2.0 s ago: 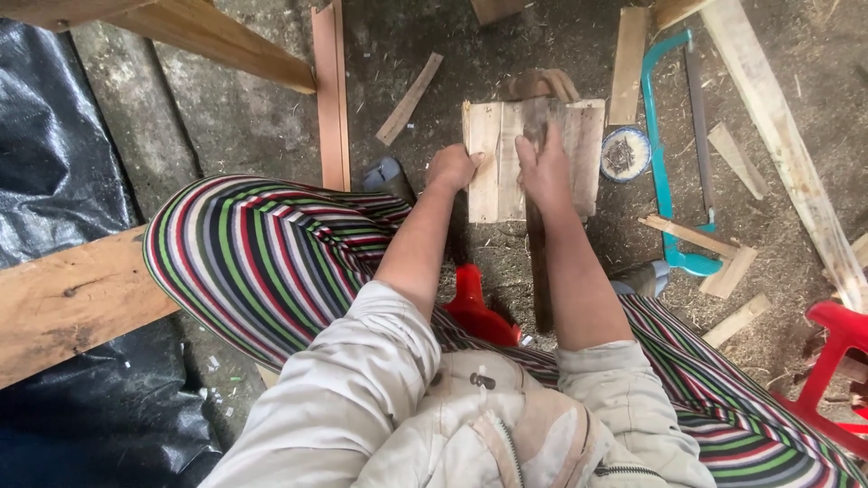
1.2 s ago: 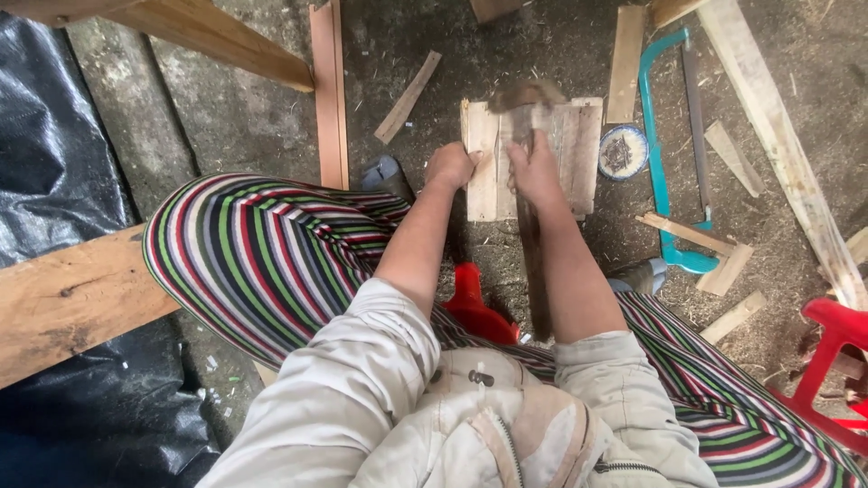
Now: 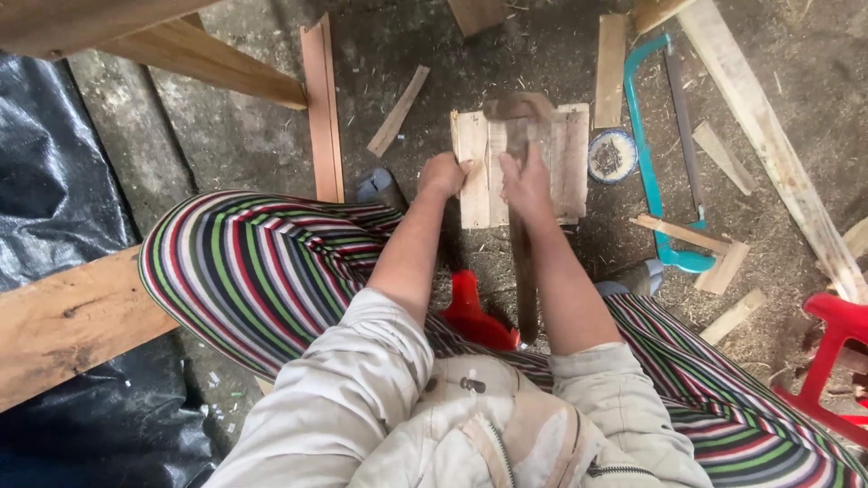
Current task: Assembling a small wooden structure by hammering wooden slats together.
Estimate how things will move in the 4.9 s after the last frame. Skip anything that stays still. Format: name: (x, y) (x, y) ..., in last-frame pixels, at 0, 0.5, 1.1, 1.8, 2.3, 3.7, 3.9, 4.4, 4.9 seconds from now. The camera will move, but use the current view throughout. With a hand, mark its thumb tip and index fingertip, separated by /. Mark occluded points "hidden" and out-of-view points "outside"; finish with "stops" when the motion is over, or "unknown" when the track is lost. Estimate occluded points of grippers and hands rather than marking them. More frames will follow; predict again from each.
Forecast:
right hand: (505, 151)/(515, 149) (517, 149)/(517, 155) (506, 154)/(510, 157) (486, 160)/(503, 150) (485, 160)/(505, 147) (500, 163)/(514, 160) (506, 156)/(509, 157) (501, 152)/(501, 162) (518, 153)/(521, 159)

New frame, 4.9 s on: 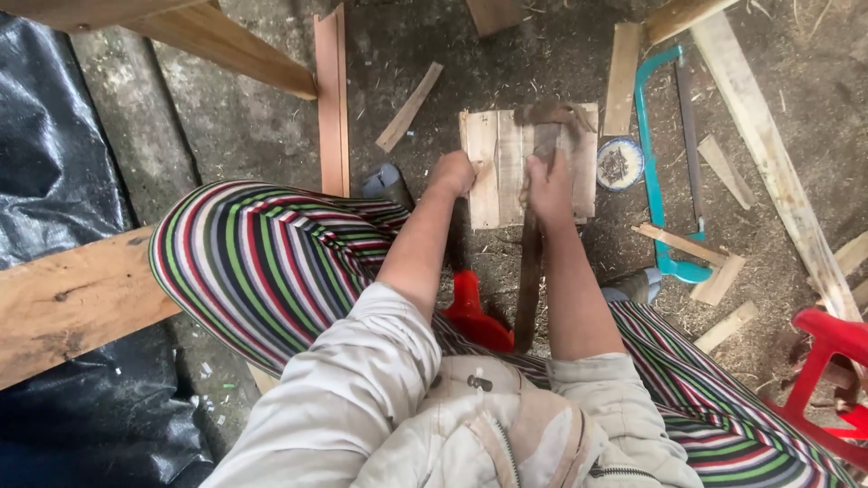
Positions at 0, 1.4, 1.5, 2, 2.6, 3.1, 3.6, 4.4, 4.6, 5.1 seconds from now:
claw hammer with wooden handle: (533, 225) (522, 227) (529, 226) (552, 223) (543, 224) (519, 224) (530, 227) (532, 223) (516, 228) (579, 231)
small wooden slat structure: (529, 165) (529, 165) (529, 165) (529, 157) (530, 159) (534, 154) stops
left hand: (472, 169)/(467, 173) (476, 166)/(470, 170) (475, 166)/(469, 169) (476, 163)/(467, 172) (486, 162)/(468, 161) (485, 157)/(470, 158) (480, 155)/(469, 160) (468, 163)/(468, 168) (474, 163)/(468, 171) (478, 159)/(471, 168)
right hand: (532, 154)/(534, 160) (525, 152)/(516, 160) (537, 151)/(528, 160) (553, 153)/(558, 160) (533, 166)/(541, 165) (522, 150)/(513, 164) (541, 153)/(530, 166) (536, 149)/(530, 157) (512, 151)/(506, 164) (620, 162)/(600, 172)

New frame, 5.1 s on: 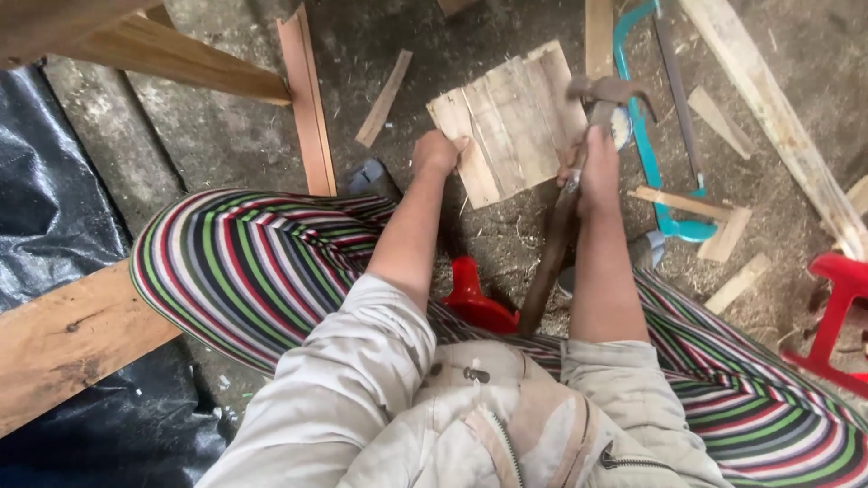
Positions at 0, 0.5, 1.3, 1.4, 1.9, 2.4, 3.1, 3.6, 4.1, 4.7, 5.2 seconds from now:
claw hammer with wooden handle: (568, 201) (586, 206) (591, 207) (591, 207) (591, 208) (589, 208) (584, 213) (578, 216) (583, 215) (572, 194) (587, 177)
small wooden slat structure: (511, 125) (520, 123) (520, 123) (520, 123) (520, 123) (520, 123) (520, 123) (522, 123) (527, 126) (516, 113) (490, 98)
short pale wooden slat: (464, 150) (464, 141) (487, 135) (465, 149) (464, 146) (468, 146) (465, 149) (467, 150) (473, 148) (475, 151) (476, 156)
left hand: (457, 142)/(452, 152) (462, 134)/(450, 145) (455, 129)/(480, 117) (470, 147)/(478, 149) (473, 138)/(473, 145) (490, 130)/(484, 140) (443, 119)/(420, 104) (445, 103)/(429, 105) (456, 110)/(429, 97) (445, 113)/(432, 98) (437, 146)/(402, 136)
right hand: (600, 123)/(581, 137) (615, 134)/(610, 147) (621, 144)/(617, 146) (619, 143)/(615, 141) (619, 146)/(615, 149) (615, 147)/(611, 147) (596, 160)/(599, 150) (593, 163)/(597, 160) (598, 167)/(601, 160) (577, 145)/(579, 130) (587, 123)/(599, 97)

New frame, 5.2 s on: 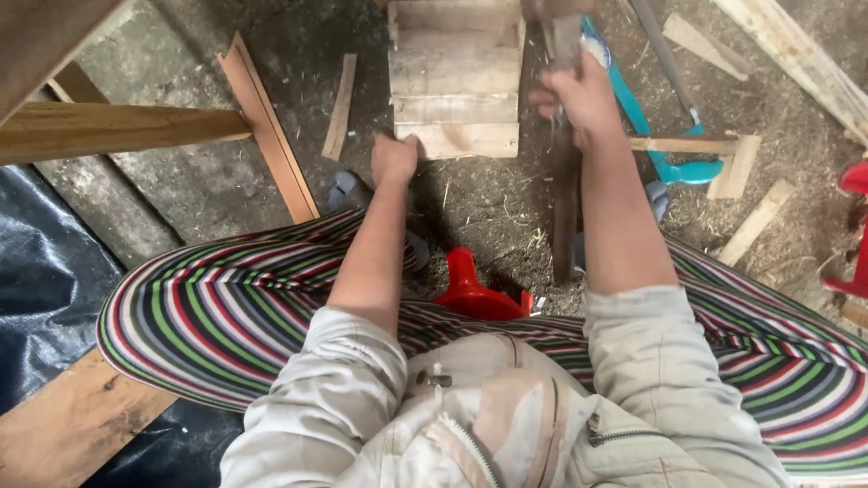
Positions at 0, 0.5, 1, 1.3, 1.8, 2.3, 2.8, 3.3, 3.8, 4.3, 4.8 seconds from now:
claw hammer with wooden handle: (564, 136) (564, 208) (555, 206) (562, 213) (555, 225) (560, 227) (553, 223) (571, 234) (593, 189) (722, 204) (818, 139)
short pale wooden slat: (456, 140) (461, 147) (461, 147) (461, 147) (461, 147) (461, 147) (461, 147) (461, 146) (482, 111) (506, 114) (487, 112)
left hand: (410, 139)/(376, 137) (490, 165)/(501, 132) (484, 158)/(499, 131) (483, 152)/(497, 129) (485, 149)/(496, 129) (481, 150)/(497, 128) (485, 150)/(500, 129) (491, 156)/(492, 125) (485, 95)/(495, 86) (523, 110)/(528, 81) (506, 122)/(548, 86)
right hand: (550, 80)/(558, 49) (545, 175)/(556, 172) (534, 185)/(556, 165) (535, 195)/(556, 181) (530, 203)/(551, 191) (535, 207)/(559, 192) (531, 200)/(551, 186) (566, 210)/(589, 203) (599, 157)/(670, 111) (652, 131)/(698, 97) (752, 123)/(810, 111)

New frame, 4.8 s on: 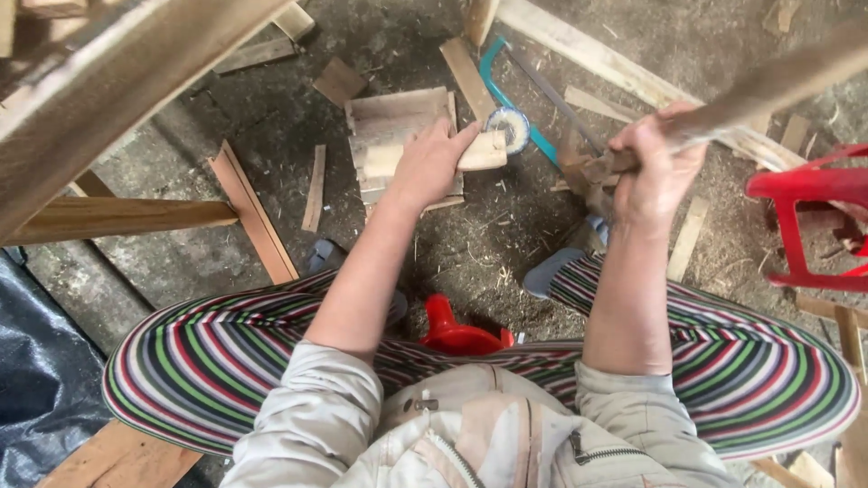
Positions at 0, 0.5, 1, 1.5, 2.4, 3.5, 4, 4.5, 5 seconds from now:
claw hammer with wooden handle: (685, 129) (619, 129) (561, 126) (656, 143) (657, 152) (699, 134) (673, 143) (642, 137) (604, 120)
short pale wooden slat: (437, 156) (454, 162) (460, 174) (459, 177) (428, 202) (414, 182) (415, 198) stops
left hand: (453, 160)/(481, 127) (482, 152)/(500, 135) (489, 160)/(501, 151) (477, 177)/(499, 149) (451, 210)/(453, 170) (435, 198)/(445, 158) (505, 156)/(504, 160) (500, 196)/(499, 189) (485, 191)/(491, 190)
right hand: (635, 126)/(672, 109) (568, 151)/(573, 158) (536, 159)/(548, 149) (602, 140)/(615, 141) (616, 147)/(623, 148) (616, 139)/(618, 144) (615, 152)/(618, 146) (589, 143)/(596, 144) (557, 149)/(566, 152)

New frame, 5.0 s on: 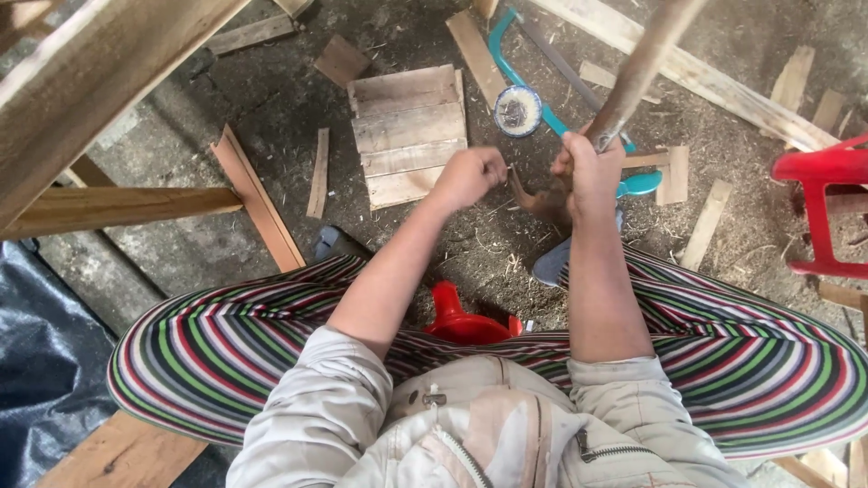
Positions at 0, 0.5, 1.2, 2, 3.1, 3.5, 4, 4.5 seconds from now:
claw hammer with wooden handle: (621, 103) (535, 127) (642, 106) (623, 142) stops
small metal nail: (506, 168) hidden hidden (448, 166) (466, 184) (465, 166) stops
left hand: (494, 178)/(500, 177) (442, 173)/(444, 171) (446, 190)/(445, 187) (444, 180)/(445, 180) (462, 171)/(463, 169) (463, 169)/(460, 173) (463, 166)/(458, 170) (467, 185)/(458, 160)
right hand: (570, 134)/(579, 137) (541, 182)/(558, 157) (616, 168)/(645, 171) (479, 184)/(490, 177) (472, 180)/(483, 179) (470, 174)/(470, 166) (466, 169)/(471, 167) (465, 165)/(471, 163)

